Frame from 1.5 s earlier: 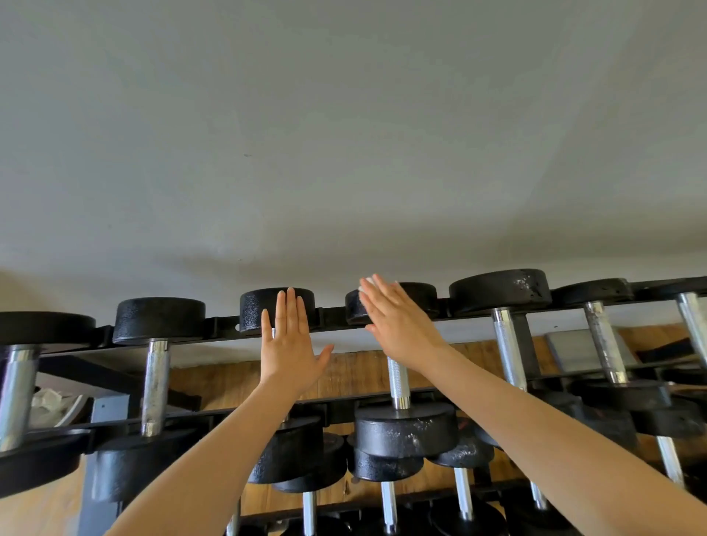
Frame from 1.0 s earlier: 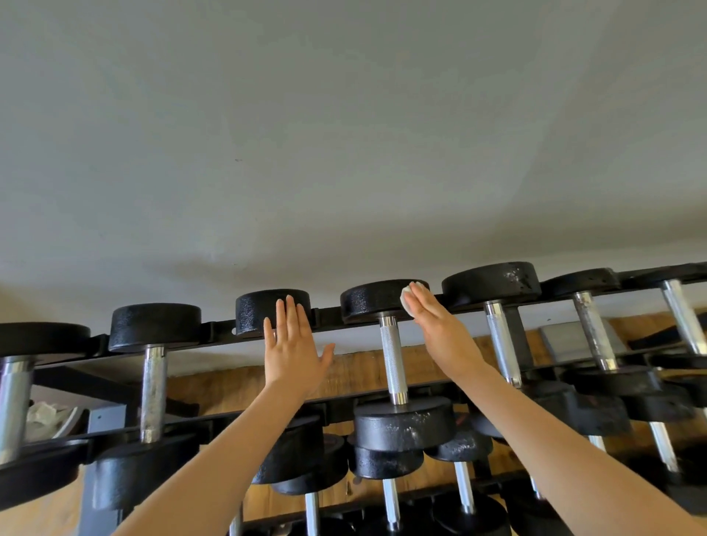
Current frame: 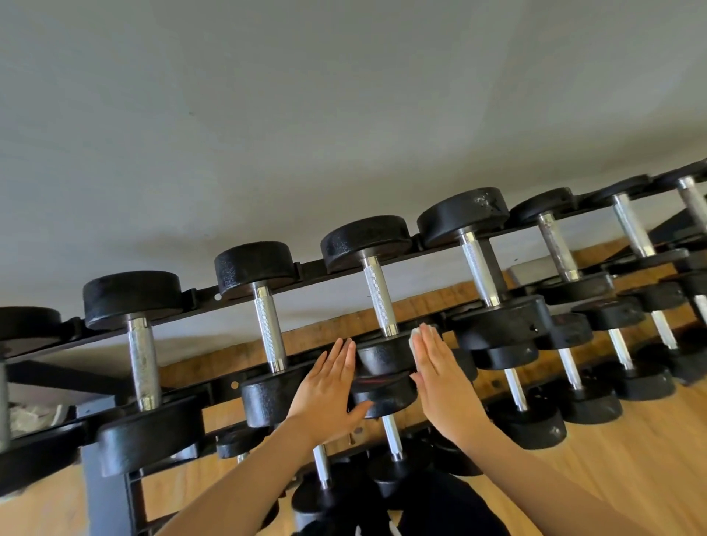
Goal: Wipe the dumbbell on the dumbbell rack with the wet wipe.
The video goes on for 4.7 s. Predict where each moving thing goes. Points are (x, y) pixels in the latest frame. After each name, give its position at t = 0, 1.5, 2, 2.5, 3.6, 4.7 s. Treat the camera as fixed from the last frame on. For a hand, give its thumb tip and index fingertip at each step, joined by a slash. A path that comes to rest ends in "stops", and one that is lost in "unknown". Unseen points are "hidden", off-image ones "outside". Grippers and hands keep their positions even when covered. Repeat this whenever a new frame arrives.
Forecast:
white wet wipe: (415, 340) (403, 344) (404, 341) (384, 358) hidden (377, 281)
left hand: (372, 400)/(352, 338) (370, 399)/(352, 339) (371, 387)/(351, 335) (395, 374)/(353, 340) (436, 364)/(383, 337) (413, 333)/(364, 317)
right hand: (412, 377)/(418, 325) (407, 370)/(402, 332) (431, 370)/(386, 345) (411, 370)/(381, 354) (409, 359)/(379, 343) (398, 273)/(374, 279)

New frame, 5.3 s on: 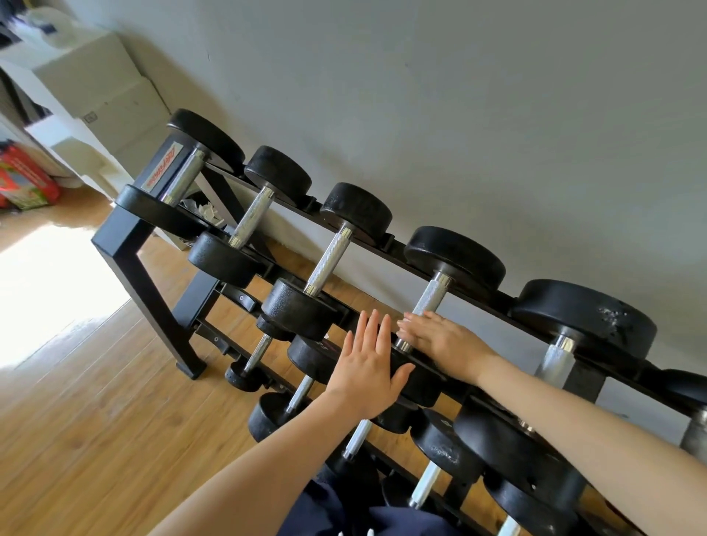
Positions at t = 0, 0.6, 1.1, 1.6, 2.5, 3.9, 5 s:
white wet wipe: (404, 332) (407, 327) (408, 323) hidden hidden hidden (445, 302)
left hand: (410, 361)/(386, 311) (409, 360)/(386, 313) (409, 360)/(386, 313) (411, 358)/(381, 308) (410, 357)/(370, 308) stops
right hand: (421, 338)/(399, 325) (454, 333)/(427, 298) (449, 357)/(416, 324) (411, 313)/(403, 303) (402, 331)/(415, 320) (392, 312)/(420, 306) (452, 285)/(441, 292)

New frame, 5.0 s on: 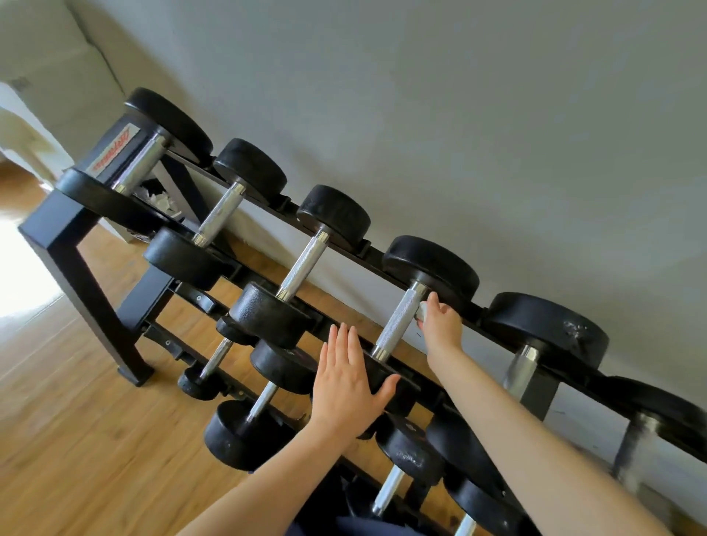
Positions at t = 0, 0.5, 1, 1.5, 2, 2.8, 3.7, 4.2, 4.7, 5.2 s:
white wet wipe: (422, 312) (411, 327) (416, 314) (420, 302) (420, 303) (416, 308) (409, 321) (408, 321) (425, 339) (387, 340)
left hand: (396, 365)/(351, 315) (394, 366)/(353, 317) (384, 355)/(355, 318) (388, 360)/(356, 322) (388, 360)/(355, 325) (388, 359)/(356, 326) stops
right hand: (430, 295)/(418, 302) (420, 301)/(410, 311) (419, 291)/(418, 296) (418, 304)/(420, 299) (417, 294)/(407, 303) (402, 296)/(408, 297) (400, 291)/(408, 296) (398, 297)/(400, 303) (421, 336)/(412, 318) (387, 337)/(381, 334)

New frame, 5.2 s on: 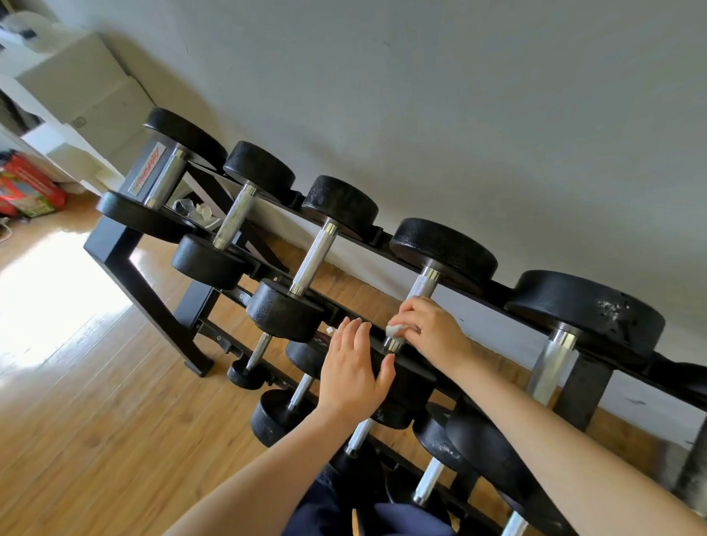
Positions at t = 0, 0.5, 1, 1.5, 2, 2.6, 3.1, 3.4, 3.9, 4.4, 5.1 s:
white wet wipe: (395, 330) hidden hidden hidden hidden hidden (430, 271) (440, 282) (422, 282) (433, 272) (429, 273)
right hand: (396, 328)/(389, 325) (391, 339)/(382, 333) (404, 354)/(384, 343) (415, 351)/(384, 338) (411, 355)/(382, 339) (417, 340)/(395, 334) (435, 318)/(422, 277) (428, 322)/(420, 278) (437, 319)/(414, 288) (435, 328)/(428, 282) (440, 325)/(423, 282)

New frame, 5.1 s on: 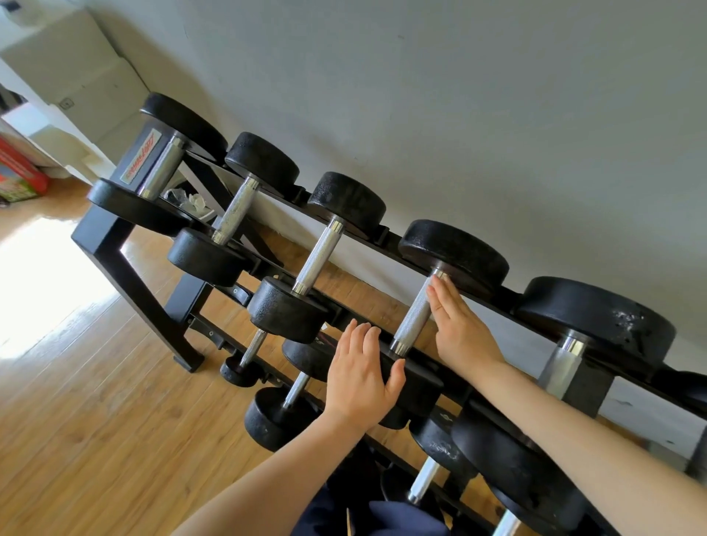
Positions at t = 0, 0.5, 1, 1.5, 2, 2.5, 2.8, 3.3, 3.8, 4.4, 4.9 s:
white wet wipe: (437, 276) (425, 296) (411, 317) (397, 339) (424, 331) (520, 367) (632, 416) (666, 344) (665, 341) (676, 362) (663, 354)
left hand: (401, 356)/(373, 331) (400, 356)/(374, 335) (400, 357)/(373, 336) (400, 357)/(373, 333) (399, 353)/(372, 323) (483, 385)/(466, 328) (560, 409)/(549, 339) (593, 371)/(582, 297) (560, 362)/(563, 294) (513, 306)/(524, 245) (520, 317)/(527, 245)
right hand: (447, 328)/(432, 285) (423, 341)/(394, 330) (414, 353)/(391, 341) (423, 352)/(393, 340) (448, 353)/(422, 323) (541, 403)/(526, 357) (641, 464)/(639, 406) (683, 375)/(681, 326) (600, 345)/(623, 305) (600, 327)/(648, 296) (591, 330)/(667, 317)

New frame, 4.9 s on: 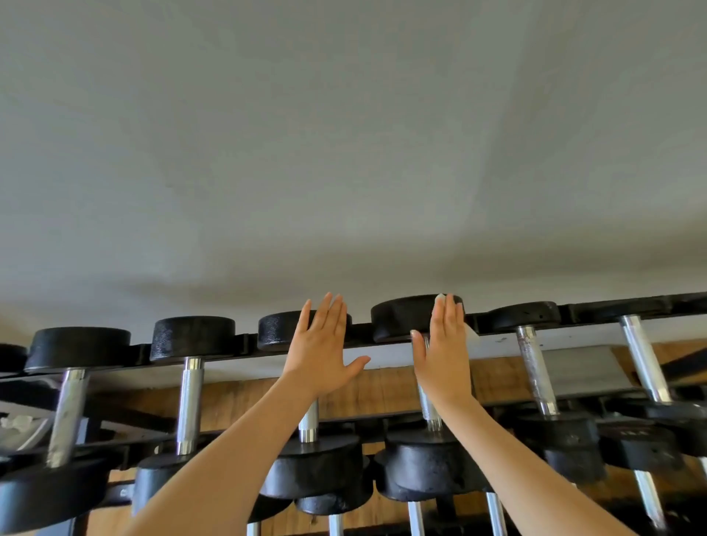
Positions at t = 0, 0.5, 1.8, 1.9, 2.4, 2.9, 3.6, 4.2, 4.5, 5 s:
white wet wipe: (455, 318) (452, 305) (452, 319) (429, 323) (438, 333) (431, 444) (452, 447) (472, 450) (454, 454) (459, 453)
left hand: (370, 348)/(345, 294) (368, 349)/(345, 294) (367, 352)/(345, 297) (367, 352)/(346, 297) (367, 349)/(346, 297) (427, 509)/(416, 424) (420, 497)/(415, 420) (413, 492)/(413, 418) (419, 509)/(412, 423) (412, 501)/(403, 423)
right hand: (415, 328)/(443, 294) (421, 323)/(455, 292) (415, 330)/(438, 292) (414, 346)/(407, 305) (447, 360)/(435, 316) (424, 488)/(425, 443) (417, 514)/(405, 464) (468, 489)/(470, 433) (427, 515)/(410, 464) (438, 516)/(412, 462)

